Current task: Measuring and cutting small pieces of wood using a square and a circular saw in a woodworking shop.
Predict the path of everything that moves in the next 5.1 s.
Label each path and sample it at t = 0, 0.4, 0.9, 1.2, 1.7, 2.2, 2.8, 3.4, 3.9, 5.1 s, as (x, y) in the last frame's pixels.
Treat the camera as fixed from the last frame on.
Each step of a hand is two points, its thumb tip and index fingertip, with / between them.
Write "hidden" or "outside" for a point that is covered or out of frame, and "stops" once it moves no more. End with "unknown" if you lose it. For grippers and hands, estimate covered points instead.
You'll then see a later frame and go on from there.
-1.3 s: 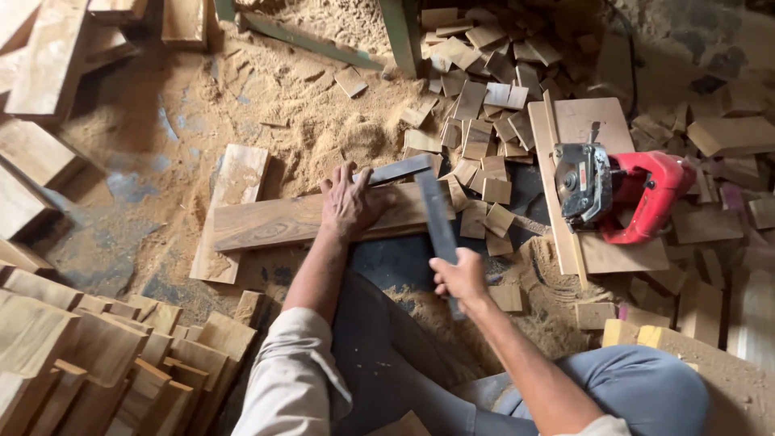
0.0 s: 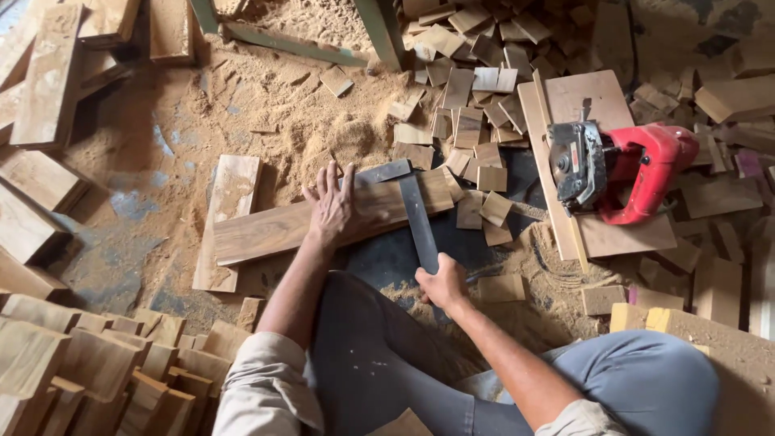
metal try square: (414, 206) (405, 217) (399, 218) (398, 221) stops
red circular saw with wooden base: (608, 167) (608, 167) (600, 182) (588, 193) (468, 233) (458, 229) (459, 228) (458, 223) (457, 215) (449, 190)
left hand: (386, 215)/(350, 161) (382, 187)/(360, 171) (376, 185)/(349, 173) (378, 189)/(348, 173) (376, 185)/(345, 171) (377, 185)/(346, 169) (380, 186)/(347, 173) (378, 187)/(347, 174) stops
right hand: (417, 269)/(426, 271) (460, 234)/(478, 225) (632, 174)/(636, 164) (604, 176)/(616, 167) (489, 238)/(490, 236) (477, 240)/(478, 250) (478, 237)/(478, 243) (477, 231)/(477, 237) (473, 220)/(473, 219) (462, 186)/(461, 186)

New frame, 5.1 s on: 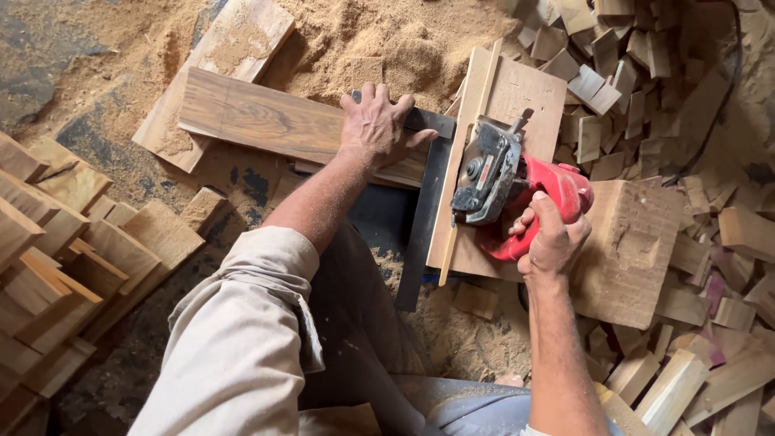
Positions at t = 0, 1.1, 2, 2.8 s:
red circular saw with wooden base: (511, 184) (617, 235) (655, 251) (639, 248)
left hand: (434, 135)/(404, 106) (438, 131)/(409, 95) (430, 130)/(399, 93) (448, 122)/(419, 87)
right hand: (542, 195)/(538, 193) (671, 247)/(660, 245) (717, 268)/(735, 271) (528, 181)/(523, 188)

